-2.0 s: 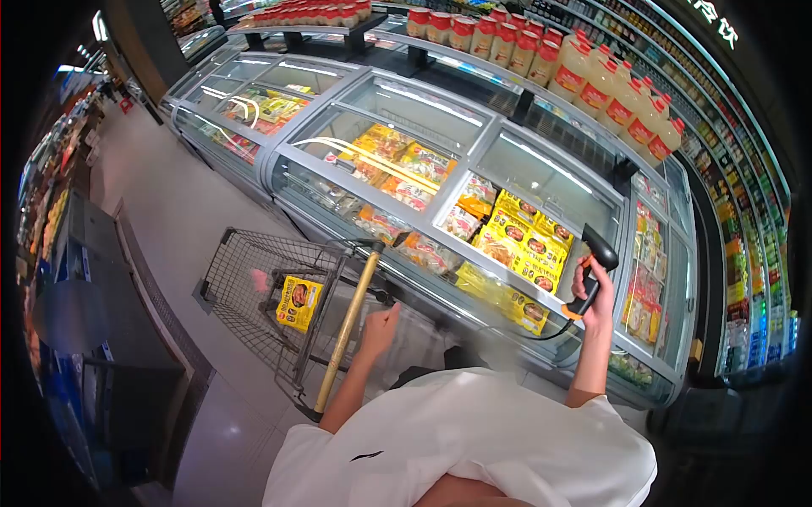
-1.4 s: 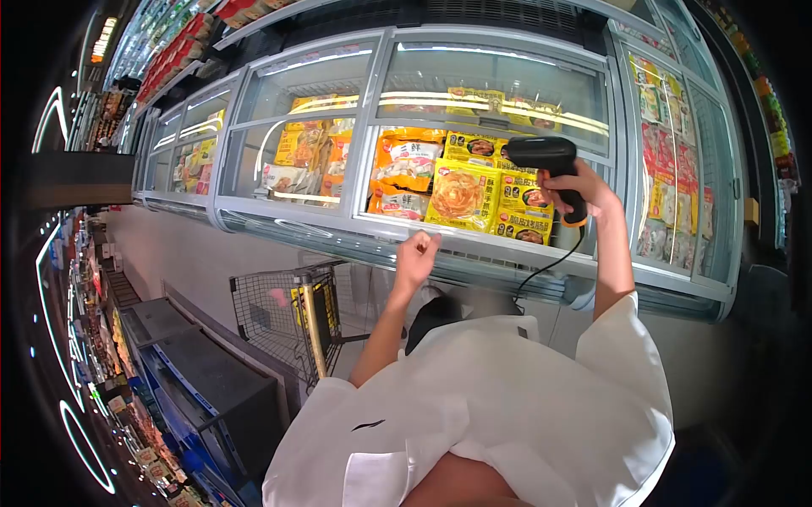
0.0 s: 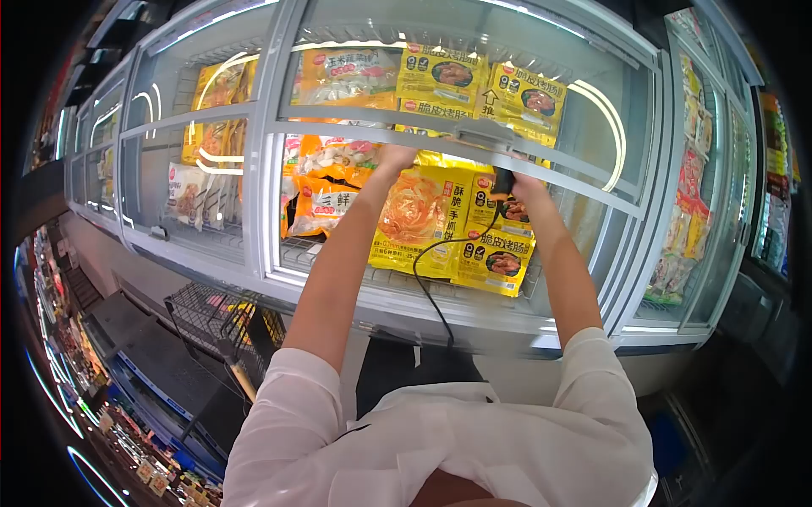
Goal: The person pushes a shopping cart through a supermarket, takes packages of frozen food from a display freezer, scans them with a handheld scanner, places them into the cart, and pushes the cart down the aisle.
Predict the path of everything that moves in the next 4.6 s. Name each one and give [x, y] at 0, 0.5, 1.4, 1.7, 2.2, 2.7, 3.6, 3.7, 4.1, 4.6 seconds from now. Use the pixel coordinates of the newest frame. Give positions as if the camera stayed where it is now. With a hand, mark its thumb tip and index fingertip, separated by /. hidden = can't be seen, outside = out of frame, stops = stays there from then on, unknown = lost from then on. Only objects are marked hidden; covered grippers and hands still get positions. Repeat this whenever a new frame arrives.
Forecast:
black handheld barcode scanner: [504, 177] [475, 301] [232, 479] [226, 473] [133, 435] [175, 429] [182, 415] [182, 414] [191, 394] [211, 398]
yellow frozen sausage package: [447, 150] [398, 293] [258, 474] [259, 463] [215, 445] [208, 438] [200, 426] [201, 425] [241, 390] [244, 337]
left hand: [425, 141]/[412, 146] [355, 303]/[341, 280] [275, 484]/[264, 475] [272, 474]/[266, 464] [226, 457]/[223, 447] [220, 449]/[216, 441] [214, 438]/[209, 430] [213, 437]/[209, 429] [241, 396]/[242, 392] [254, 350]/[260, 352]
right hand: [502, 150]/[497, 151] [456, 321]/[467, 305] [243, 485]/[240, 477] [241, 484]/[236, 469] [144, 439]/[127, 432] [184, 439]/[175, 425] [190, 426]/[189, 417] [190, 423]/[189, 417] [193, 399]/[196, 396] [214, 406]/[216, 402]

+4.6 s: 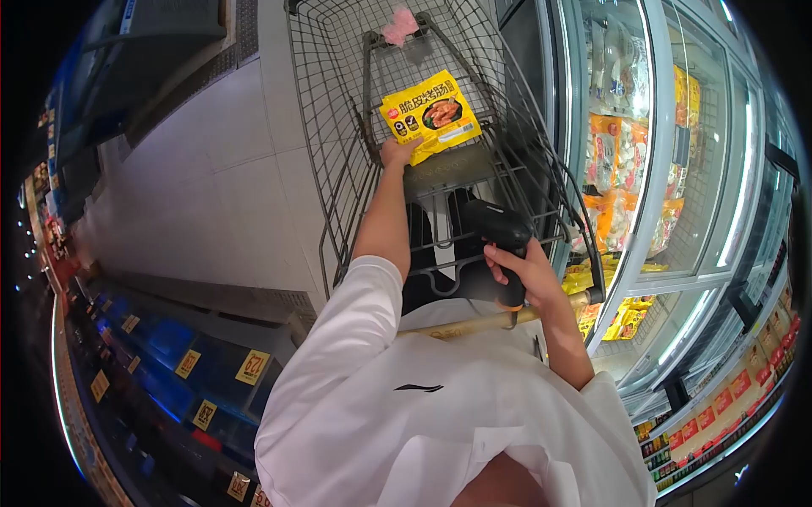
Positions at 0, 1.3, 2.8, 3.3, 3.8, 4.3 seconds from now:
wire shopping cart with yellow handle: [419, 139] [487, 324] [532, 348] [425, 408] [276, 430] [238, 344]
black handheld barcode scanner: [502, 238] [604, 473] [616, 403] [605, 422] [556, 421] [467, 357]
yellow frozen sausage package: [430, 118] [493, 298] [533, 321] [431, 373] [289, 400] [259, 311]
sliding glass freezer lid: [679, 323] [679, 323] [617, 369] stops
left hand: [421, 143]/[408, 144] [511, 330]/[483, 307] [510, 350]/[484, 338] [454, 395]/[438, 374] [289, 406]/[281, 401] [233, 347]/[215, 343]
right hand: [488, 251]/[492, 246] [606, 472]/[618, 460] [616, 400]/[611, 399] [608, 419]/[601, 419] [527, 421]/[545, 406] [455, 367]/[481, 367]

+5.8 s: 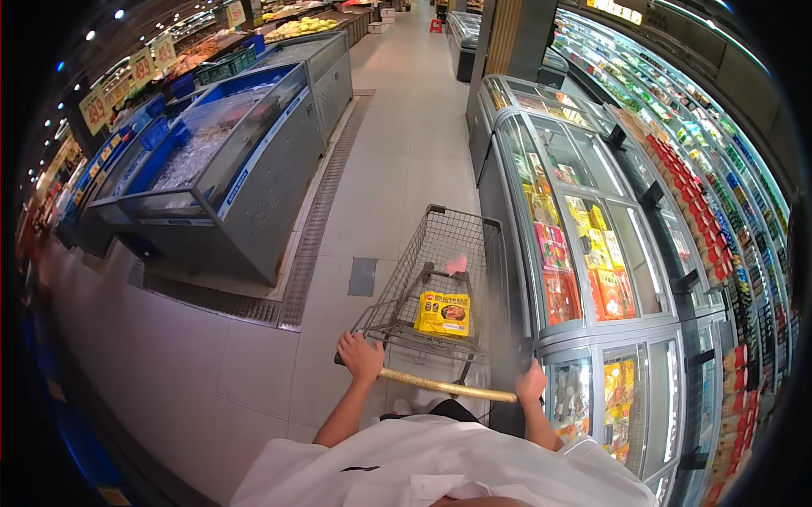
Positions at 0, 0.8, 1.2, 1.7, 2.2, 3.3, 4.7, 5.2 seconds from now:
wire shopping cart with yellow handle: [441, 292] [471, 169] [463, 129] [452, 109] [454, 86] [439, 60] [442, 41] [450, 38]
black handheld barcode scanner: [528, 360] [522, 210] [515, 163] [497, 128] [489, 103] [477, 74] [466, 49] [464, 45]
yellow frozen sausage package: [443, 314] [472, 183] [463, 140] [452, 117] [455, 92] [440, 64] [442, 43] [448, 40]
left hand: [375, 342]/[361, 337] [414, 200]/[406, 200] [422, 145]/[417, 148] [439, 4]/[452, 14] [463, 3]/[467, 9] [415, 70]/[409, 69] [420, 46]/[416, 46] [425, 41]/[422, 41]
right hand: [525, 374]/[532, 364] [525, 226]/[533, 218] [516, 173]/[520, 167] [499, 135]/[502, 130] [491, 108]/[494, 104] [476, 77]/[481, 74] [462, 50]/[466, 50] [462, 46]/[466, 45]

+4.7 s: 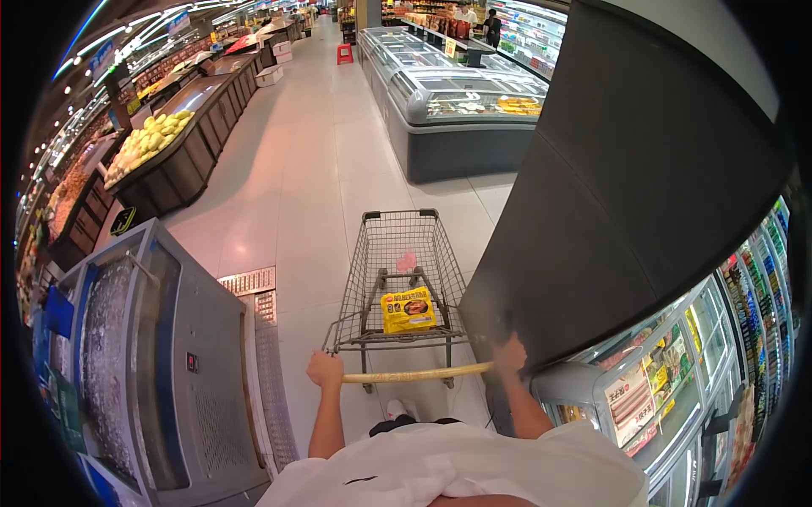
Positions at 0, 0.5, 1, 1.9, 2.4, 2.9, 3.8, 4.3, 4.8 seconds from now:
wire shopping cart with yellow handle: [403, 289] [410, 210] [424, 166] [472, 126] [501, 128] [528, 134] [579, 150] [606, 160] [627, 168]
black handheld barcode scanner: [505, 330] [476, 263] [465, 212] [489, 160] [509, 155] [536, 164] [579, 174] [607, 181] [623, 183]
yellow frozen sausage package: [407, 311] [409, 227] [423, 178] [467, 132] [496, 132] [523, 137] [573, 151] [602, 161] [622, 167]
left hand: [334, 357]/[321, 358] [332, 258]/[322, 260] [352, 185]/[343, 190] [425, 122]/[417, 122] [457, 119]/[450, 118] [494, 123]/[488, 122] [551, 136]/[547, 134] [582, 146]/[578, 144] [607, 153]/[604, 151]
right hand: [496, 344]/[510, 339] [474, 276]/[486, 268] [462, 222]/[472, 215] [481, 165]/[491, 164] [502, 156]/[509, 157] [530, 163]/[536, 166] [573, 172]/[577, 175] [602, 179]/[606, 182] [619, 180]/[621, 183]

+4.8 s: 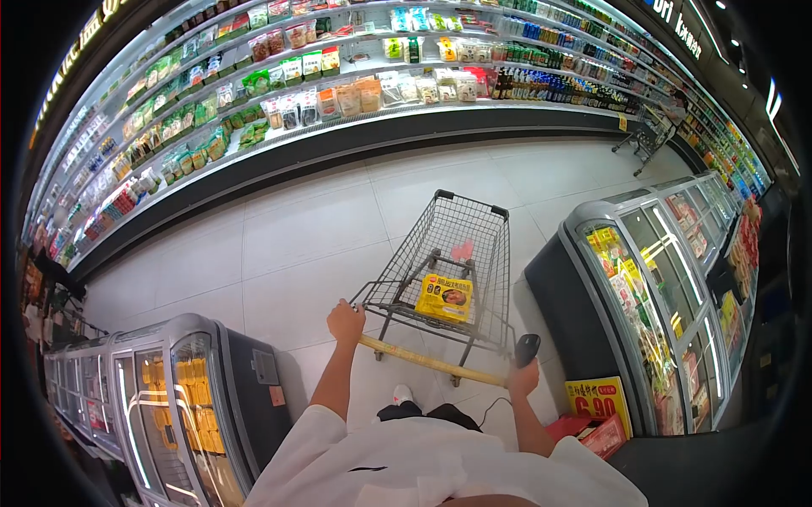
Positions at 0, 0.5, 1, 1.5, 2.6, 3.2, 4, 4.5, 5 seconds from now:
wire shopping cart with yellow handle: [450, 279] [477, 210] [504, 160] [531, 133] [600, 129] [621, 128] [647, 133] [653, 129] [663, 130]
black handheld barcode scanner: [525, 351] [542, 276] [554, 213] [564, 177] [613, 162] [633, 158] [660, 160] [666, 153] [672, 149]
yellow frozen sausage package: [445, 298] [474, 226] [501, 172] [528, 140] [596, 132] [617, 130] [644, 135] [651, 131] [661, 131]
left hand: [361, 305]/[347, 309] [401, 234]/[388, 236] [440, 174]/[427, 176] [475, 129]/[465, 131] [562, 112]/[556, 111] [591, 112]/[588, 111] [622, 120]/[620, 118] [633, 117]/[631, 115] [643, 117]/[641, 115]
right hand: [515, 360]/[527, 359] [535, 284]/[546, 282] [550, 219]/[558, 222] [559, 180]/[565, 182] [608, 162]/[613, 165] [628, 156]/[632, 161] [657, 159]/[660, 161] [663, 152]/[666, 155] [669, 147]/[671, 150]

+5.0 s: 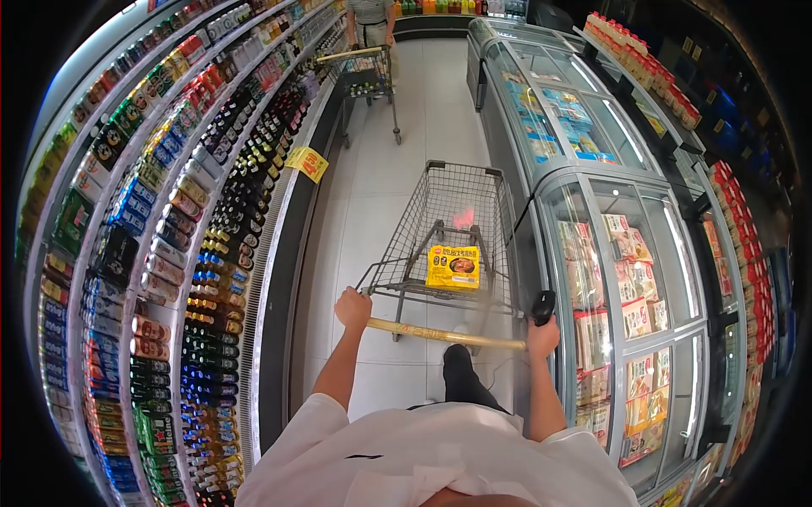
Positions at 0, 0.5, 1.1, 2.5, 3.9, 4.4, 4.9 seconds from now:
wire shopping cart with yellow handle: [453, 247] [451, 150] [442, 89] [443, 31] [440, 10] [447, 4] [461, 2]
black handheld barcode scanner: [543, 308] [537, 185] [505, 112] [483, 40] [465, 15] [463, 10] [472, 7]
yellow frozen sausage package: [453, 267] [453, 164] [443, 97] [443, 33] [440, 11] [446, 6] [460, 3]
left hand: [364, 295]/[355, 298] [393, 194]/[383, 201] [394, 117]/[386, 119] [416, 40]/[410, 39] [417, 17]/[412, 17] [422, 9]/[417, 10] [437, 4]/[433, 5]
right hand: [534, 319]/[546, 319] [531, 196]/[542, 193] [501, 117]/[511, 116] [480, 42]/[486, 42] [462, 16]/[466, 16] [460, 11]/[463, 11] [469, 8]/[472, 8]

